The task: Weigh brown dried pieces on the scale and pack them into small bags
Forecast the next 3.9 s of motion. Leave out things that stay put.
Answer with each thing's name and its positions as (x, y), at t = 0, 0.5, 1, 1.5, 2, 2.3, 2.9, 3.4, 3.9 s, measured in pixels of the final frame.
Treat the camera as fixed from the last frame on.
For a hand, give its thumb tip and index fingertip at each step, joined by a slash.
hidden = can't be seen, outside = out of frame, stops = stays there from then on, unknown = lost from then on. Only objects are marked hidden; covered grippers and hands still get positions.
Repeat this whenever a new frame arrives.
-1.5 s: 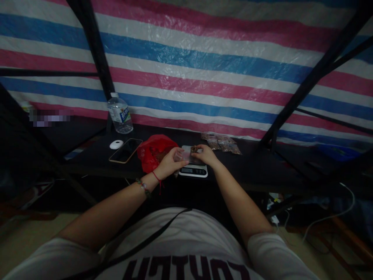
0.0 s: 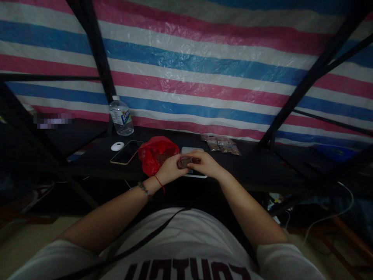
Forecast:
small clear zip bag: (182, 163) (180, 162) (172, 166) (175, 176) (191, 161) (189, 160) (188, 163) (188, 164) (188, 167)
small clear plastic weighing tray: (188, 160) (188, 156) (192, 156) (193, 152) stops
left hand: (188, 169)/(186, 162) (189, 165)/(185, 160) (173, 151)/(183, 151) (178, 159)/(186, 167) (192, 170)/(192, 166) (191, 169)/(191, 164) (189, 163)/(189, 157) (184, 156)/(181, 156) (186, 160)/(186, 159)
right hand: (188, 166)/(183, 156) (191, 164)/(186, 147) (196, 155)/(197, 148) (184, 168)/(183, 168) (196, 154)/(195, 149) (197, 153)/(197, 154) (193, 155)/(194, 156) (192, 155)/(193, 156) (187, 159)/(187, 160)

